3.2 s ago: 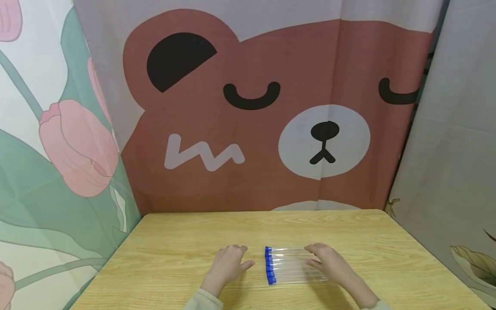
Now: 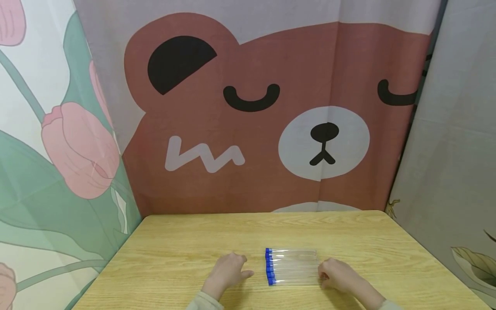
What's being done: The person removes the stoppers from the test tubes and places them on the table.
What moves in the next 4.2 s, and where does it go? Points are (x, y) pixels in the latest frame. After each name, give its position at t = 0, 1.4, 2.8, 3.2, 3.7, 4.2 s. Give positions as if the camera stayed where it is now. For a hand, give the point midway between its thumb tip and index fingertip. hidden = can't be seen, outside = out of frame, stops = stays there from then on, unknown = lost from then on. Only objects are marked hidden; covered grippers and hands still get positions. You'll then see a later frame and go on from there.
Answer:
clear test tube: (298, 281) (300, 276) (299, 264) (295, 262) (290, 261) (289, 259)
blue stopper: (272, 282) (273, 277) (271, 264) (267, 261) (262, 261) (260, 259)
left hand: (251, 270) (250, 271) (257, 271) (262, 269) (264, 263) (264, 260)
right hand: (325, 287) (324, 281) (319, 271) (315, 268) (308, 263) (307, 260)

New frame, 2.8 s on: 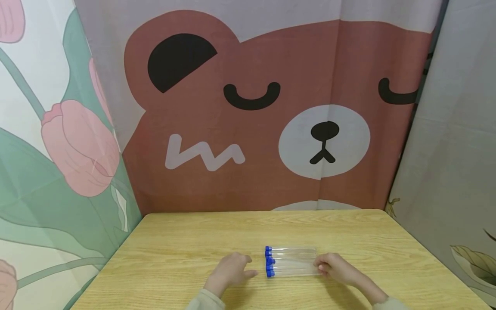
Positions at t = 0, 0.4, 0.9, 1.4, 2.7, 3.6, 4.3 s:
clear test tube: (298, 263) (294, 260) (290, 260) (289, 257) (289, 252) (291, 254) (293, 254)
blue stopper: (271, 262) (267, 259) (262, 259) (260, 257) (262, 250) (260, 254) (256, 254)
left hand: (257, 269) (262, 267) (264, 261) (264, 258) stops
right hand: (318, 270) (315, 266) (308, 262) (307, 259) (307, 258) (310, 259) (312, 259)

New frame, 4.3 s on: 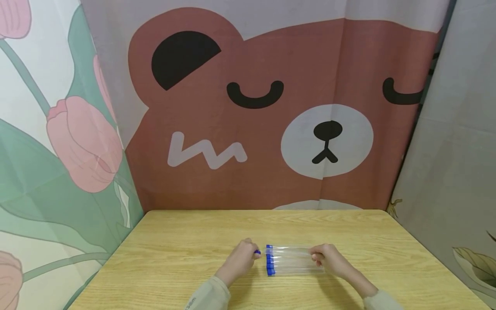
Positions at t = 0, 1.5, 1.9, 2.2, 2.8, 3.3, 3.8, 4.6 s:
clear test tube: (294, 253) (298, 266) (298, 272) (298, 275) (296, 278) stops
blue stopper: (257, 252) (255, 255) (255, 258) (255, 258) stops
left hand: (262, 256) (261, 258) (262, 260) (262, 260) (263, 262) (263, 264) (263, 265) (260, 267)
right hand: (312, 259) (320, 270) (323, 276) (322, 280) (320, 282) (320, 282) (322, 283) (319, 278)

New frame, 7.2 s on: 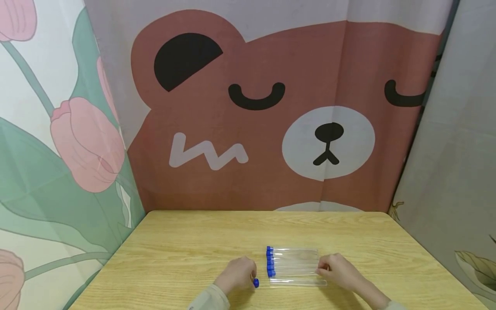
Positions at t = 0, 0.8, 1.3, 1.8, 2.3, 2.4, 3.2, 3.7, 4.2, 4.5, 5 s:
clear test tube: (298, 273) (298, 273) (298, 273) (298, 273) (298, 275) (298, 275) (298, 275) (298, 269) (297, 262) (297, 260) (297, 264)
blue stopper: (271, 274) (271, 274) (271, 274) (271, 274) (271, 275) (271, 275) (271, 275) (271, 267) (271, 261) stops

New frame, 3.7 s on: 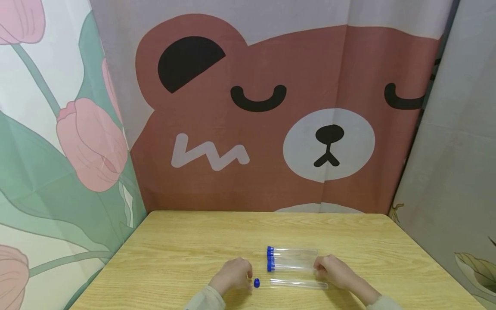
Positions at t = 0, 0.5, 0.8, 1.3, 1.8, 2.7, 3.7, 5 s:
blue stopper: (271, 267) (272, 260) (271, 256) (271, 259) (271, 260) (268, 265) (267, 264) (267, 257)
left hand: (253, 286) (253, 286) (252, 286) (251, 285) (253, 278) (270, 267) (268, 271) (267, 262)

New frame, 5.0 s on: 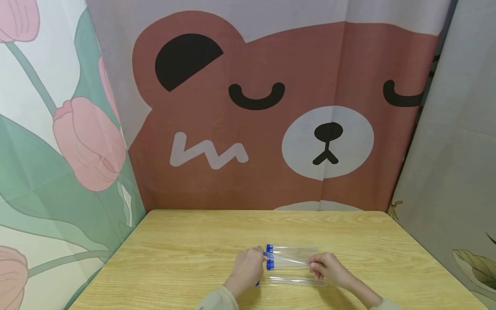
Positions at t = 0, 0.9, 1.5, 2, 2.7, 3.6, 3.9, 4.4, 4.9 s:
clear test tube: (291, 261) (289, 260) (291, 260) (292, 259) (294, 262) (296, 269) (295, 271) stops
blue stopper: (266, 255) (260, 251) (259, 254) (257, 255) (256, 257) (256, 259) stops
right hand: (310, 267) (306, 268) (310, 266) (311, 266) (313, 268) (315, 272) (314, 274) (316, 275) (318, 277)

